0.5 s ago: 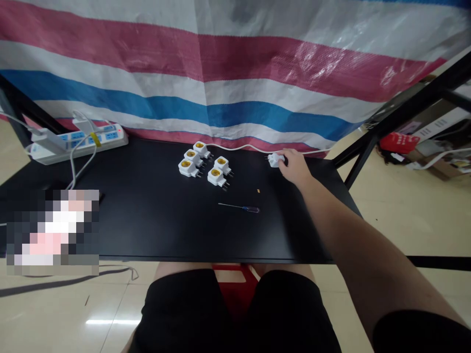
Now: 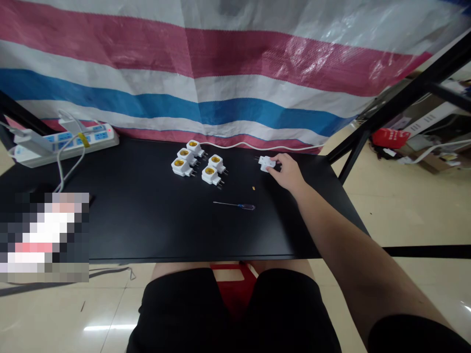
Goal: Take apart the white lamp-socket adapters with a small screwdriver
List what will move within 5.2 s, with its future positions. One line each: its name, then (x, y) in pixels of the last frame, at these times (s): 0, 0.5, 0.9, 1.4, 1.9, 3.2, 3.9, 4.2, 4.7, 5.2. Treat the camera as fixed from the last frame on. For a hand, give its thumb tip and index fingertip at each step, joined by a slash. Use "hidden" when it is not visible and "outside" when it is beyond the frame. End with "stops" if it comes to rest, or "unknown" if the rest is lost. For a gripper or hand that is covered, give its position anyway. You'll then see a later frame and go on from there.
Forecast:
white lamp-socket adapter: (266, 163) (256, 174) (249, 168) (241, 176) (240, 176) (237, 178) (241, 188) stops
small screwdriver: (237, 205) (237, 205) (237, 205) (237, 205) (237, 205) (247, 199) (267, 173) (266, 174) (257, 165) (252, 167)
white adapter back cover: hidden hidden hidden hidden hidden (237, 177) (242, 188) stops
right hand: (268, 168)/(270, 163) (258, 183)/(260, 172) (248, 179)/(254, 166) (246, 186)/(247, 175) (244, 187)/(247, 176) (254, 201)/(255, 196) (273, 166)/(274, 162) (266, 171)/(269, 167) (259, 156)/(260, 156) (256, 157)/(245, 158)

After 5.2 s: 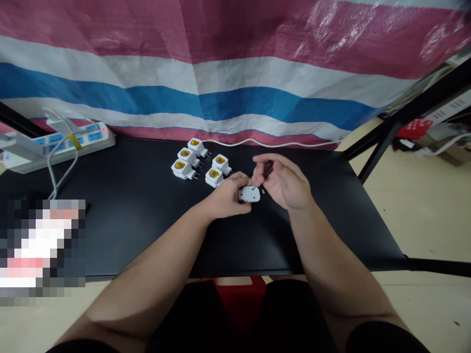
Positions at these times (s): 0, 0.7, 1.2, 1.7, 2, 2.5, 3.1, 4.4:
small screwdriver: (266, 172) (287, 173) (278, 180) (279, 179) (281, 173) (286, 178) (282, 174) hidden
white adapter back cover: (250, 194) (250, 192) (249, 190) (248, 185) (249, 187) (249, 188) (250, 188) (253, 173)
left hand: (249, 207)/(258, 191) (248, 203)/(262, 186) (250, 200)/(260, 184) (251, 196)/(257, 178) (254, 198)/(260, 182) (253, 198)/(260, 183) (255, 198)/(260, 182) (250, 202)/(255, 185)
right hand: (272, 162)/(257, 162) (321, 146)/(293, 164) (292, 168)/(284, 171) (287, 174)/(298, 169) (298, 158)/(278, 164) (307, 154)/(278, 171) (310, 155)/(292, 164) (272, 174)/(262, 169)

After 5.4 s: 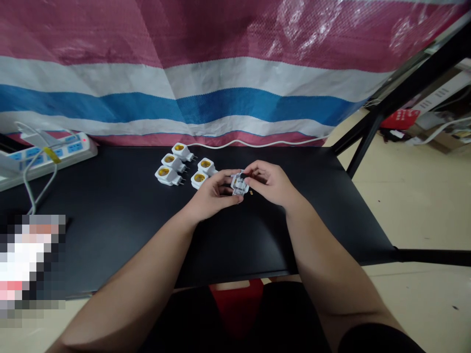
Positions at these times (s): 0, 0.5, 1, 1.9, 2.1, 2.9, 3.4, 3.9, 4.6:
white lamp-socket adapter: (239, 183) (236, 183) (231, 176) (232, 179) (232, 177) (225, 170) (228, 175) (228, 176) (223, 172)
left hand: (242, 200)/(243, 173) (240, 199)/(240, 176) (237, 192)/(231, 165) (239, 194)/(234, 168) (238, 192)/(233, 167) (232, 185)/(225, 159) (234, 188)/(230, 162) (235, 187)/(231, 164) (230, 181)/(224, 159)
right hand: (244, 181)/(244, 176) (244, 182)/(244, 182) (241, 181)/(245, 179) (244, 179)/(246, 181) (245, 178)/(249, 180) (241, 178)/(242, 172) (242, 172)/(242, 166) (249, 171)/(249, 170) (234, 221)/(233, 227)

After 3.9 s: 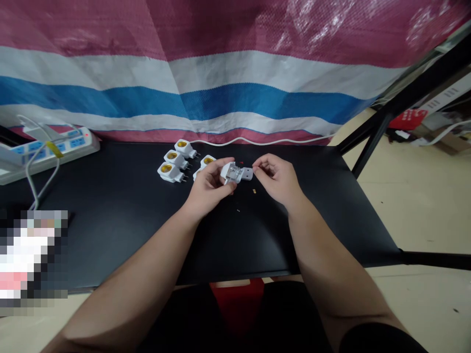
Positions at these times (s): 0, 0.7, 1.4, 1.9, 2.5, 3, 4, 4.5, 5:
white lamp-socket adapter: (231, 174) (227, 169) (228, 175) (232, 182) (234, 183) (233, 183) (233, 182) (229, 174) (232, 180)
left hand: (238, 185)/(234, 161) (233, 178)/(228, 156) (232, 180)/(230, 163) (241, 183)/(236, 173) (245, 192)/(236, 176) (244, 192)/(235, 176) (244, 197)/(237, 175) (242, 186)/(229, 166) (242, 190)/(235, 172)
right hand: (253, 168)/(253, 168) (236, 219)/(236, 225) (250, 169)/(249, 172) (246, 174)/(246, 176) (253, 172)/(255, 174) (248, 172)/(248, 169) (239, 182)/(242, 183) (240, 182)/(248, 176) (243, 178)/(242, 176)

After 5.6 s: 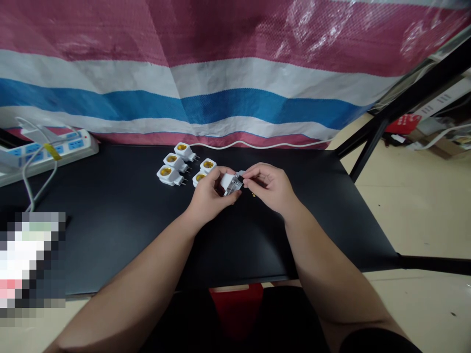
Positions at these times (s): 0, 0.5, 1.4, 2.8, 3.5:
white lamp-socket adapter: (232, 183) (233, 183) (234, 184) (240, 206) (239, 188)
white adapter back cover: hidden hidden hidden (245, 173) (241, 184)
left hand: (242, 193)/(234, 176) (243, 196)/(236, 178) (245, 196)/(238, 177) (243, 222)/(252, 200) (246, 200)/(241, 184)
right hand: (243, 181)/(243, 179) (244, 182)/(242, 180) (245, 180)/(240, 179) (248, 178)/(250, 174) (248, 193)/(244, 185)

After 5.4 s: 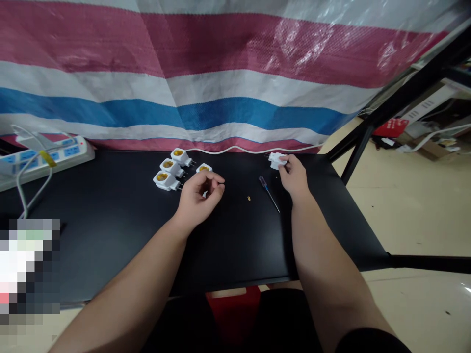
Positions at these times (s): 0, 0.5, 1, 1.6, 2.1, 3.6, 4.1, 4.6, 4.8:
white lamp-socket adapter: (205, 169) (205, 169) (205, 169) (207, 176) (221, 179) (203, 165) (205, 175) (206, 176) (212, 183)
white lamp-socket adapter: (195, 186) (195, 186) (195, 186) (195, 186) (195, 186) (211, 184) (230, 186) stops
small brass piece: (249, 198) (249, 198) (248, 197) (274, 187) hidden (279, 194) stops
left hand: (224, 186)/(223, 184) (204, 176)/(203, 172) (203, 179)/(206, 176) (211, 183)/(213, 170) (219, 180)/(209, 174) (206, 167)/(199, 163) (211, 175)/(207, 173) (210, 174)/(211, 170) (230, 189)/(229, 177)
right hand: (280, 166)/(277, 160) (261, 186)/(264, 179) (250, 198)/(247, 199) (276, 188)/(275, 188) (238, 192)/(239, 168) (213, 205)/(204, 190) (232, 189)/(229, 175) (237, 181)/(229, 174) (231, 189)/(233, 171)

